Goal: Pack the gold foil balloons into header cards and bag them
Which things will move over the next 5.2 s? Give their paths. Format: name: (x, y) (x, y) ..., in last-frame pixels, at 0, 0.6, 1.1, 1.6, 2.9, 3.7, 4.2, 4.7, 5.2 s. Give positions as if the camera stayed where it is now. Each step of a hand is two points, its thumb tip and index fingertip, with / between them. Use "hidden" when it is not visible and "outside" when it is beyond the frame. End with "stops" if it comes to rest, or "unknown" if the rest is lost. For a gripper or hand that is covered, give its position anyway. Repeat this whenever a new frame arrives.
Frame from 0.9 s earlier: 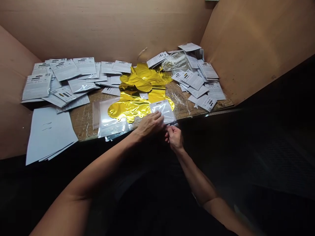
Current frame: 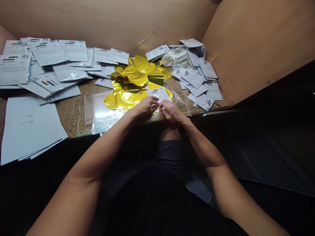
bagged white balloon packet: (159, 96) (161, 108) (160, 107) (163, 106) (126, 56) stops
gold foil balloon: (134, 73) (134, 73) (134, 73) (134, 73) (138, 79) (152, 108) (156, 105) (155, 109) (153, 111)
left hand: (158, 107)/(159, 108) (160, 125)/(160, 119) (162, 119)/(159, 119) (155, 112)/(158, 109) (139, 88)/(140, 84) (151, 121)/(153, 123) (151, 106)/(150, 109) (151, 119)/(153, 120) (154, 109)/(153, 114)
right hand: (162, 108)/(161, 110) (171, 122)/(167, 119) (173, 113)/(173, 118) (171, 100)/(174, 104) (130, 53)/(134, 59) (165, 122)/(162, 123) (168, 104)/(168, 108) (162, 119)/(163, 116) (158, 110)/(161, 117)

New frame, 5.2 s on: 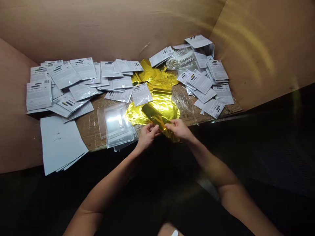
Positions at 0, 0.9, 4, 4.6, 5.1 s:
gold foil balloon: (160, 121) (147, 135) hidden hidden hidden
white printed header card: (60, 142) (60, 142) (129, 132) (134, 132) (150, 136)
left hand: (160, 125)/(160, 127) (146, 139)/(145, 135) (124, 124)/(127, 120) (127, 123)/(128, 121) (105, 125)/(97, 129)
right hand: (165, 124)/(167, 129) (151, 136)/(153, 134) (171, 78)/(177, 80) (140, 130)/(141, 129) (154, 133)/(155, 136)

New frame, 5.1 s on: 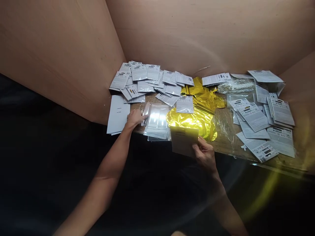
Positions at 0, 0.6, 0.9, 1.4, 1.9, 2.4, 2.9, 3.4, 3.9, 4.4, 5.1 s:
white printed header card: (184, 141) (187, 133) (173, 146) (170, 140) (175, 133) (189, 136) (190, 133) (191, 137) (197, 138) (194, 137) (200, 138)
clear plastic bag: (156, 120) (154, 116) (149, 118) (163, 133) (175, 134) (191, 137) (195, 135) (193, 139) (199, 140) (196, 139) (201, 140)
left hand: (148, 116)/(142, 116) (148, 108)/(145, 113) (141, 100)/(145, 107) (162, 119)/(165, 121) (174, 118)/(166, 114) (192, 133)/(186, 129) (196, 131)/(187, 125) (195, 132)/(186, 128) (200, 136)/(193, 131) (200, 135)/(191, 128) (195, 150)/(199, 144)
right hand: (192, 140)/(190, 144) (195, 132)/(191, 132) (180, 138)/(175, 139) (177, 133)/(175, 130) (185, 135)/(187, 129) (198, 147)/(196, 149) (211, 150)/(212, 144) (201, 146)/(203, 149) (204, 149)/(200, 151) (204, 149)/(198, 154) (201, 151)/(196, 158)

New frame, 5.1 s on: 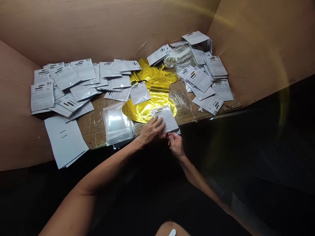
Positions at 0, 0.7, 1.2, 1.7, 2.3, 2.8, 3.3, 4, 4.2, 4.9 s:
white printed header card: (165, 121) (162, 107) (162, 114) (163, 119) (136, 64) stops
clear plastic bag: (165, 122) (163, 108) (162, 115) (163, 120) (136, 64) stops
gold foil balloon: (155, 75) (155, 75) (155, 75) (155, 75) (150, 80) (152, 79) (154, 80) (170, 50) (161, 92) (166, 113)
left hand: (165, 133)/(167, 126) (158, 115)/(161, 113) (157, 123)/(160, 121) (160, 128)/(159, 126) (162, 130)/(161, 122) (162, 129)/(159, 119) (154, 85)/(151, 73) (123, 67)/(116, 58) (155, 118)/(153, 104) (165, 119)/(164, 114)
right hand: (169, 132)/(168, 140) (161, 125)/(158, 127) (172, 135)/(171, 129) (169, 124)/(174, 126) (153, 87)/(156, 83) (164, 82)/(165, 84) (160, 81)/(162, 85) (169, 67)/(167, 71) (161, 114)/(161, 115) (176, 117)/(177, 120)

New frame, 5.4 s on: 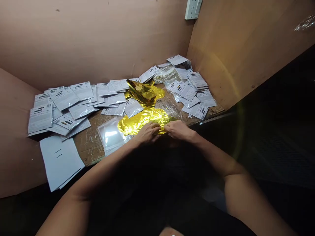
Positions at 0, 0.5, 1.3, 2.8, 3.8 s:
gold foil balloon: (158, 121) (154, 123) (139, 136) (92, 153) hidden
white printed header card: (61, 159) (61, 159) (61, 159) (70, 134) (146, 148)
left hand: (160, 135)/(162, 131) (151, 127)/(152, 128) (140, 139)/(136, 130) (78, 157)/(81, 152) (138, 139)/(133, 143)
right hand: (168, 133)/(167, 131) (159, 125)/(163, 128) (141, 138)/(141, 132) (99, 148)/(104, 148) unknown

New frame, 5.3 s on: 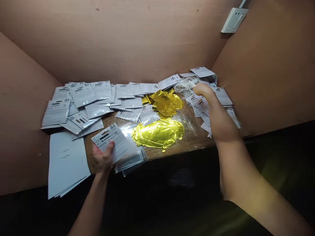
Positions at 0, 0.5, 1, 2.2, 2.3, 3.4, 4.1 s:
white printed header card: (112, 142) (120, 145) (143, 140) (150, 154) (152, 155) (156, 156) (146, 168)
clear plastic bag: (130, 144) (130, 144) (130, 144) (130, 144) (130, 144) (106, 153) (130, 171)
left hand: (113, 141)/(104, 139) (121, 142)/(114, 138) (141, 138)/(139, 133) (149, 149)/(143, 144) (151, 151)/(145, 147) (93, 138)/(96, 142) (130, 156)/(132, 149)

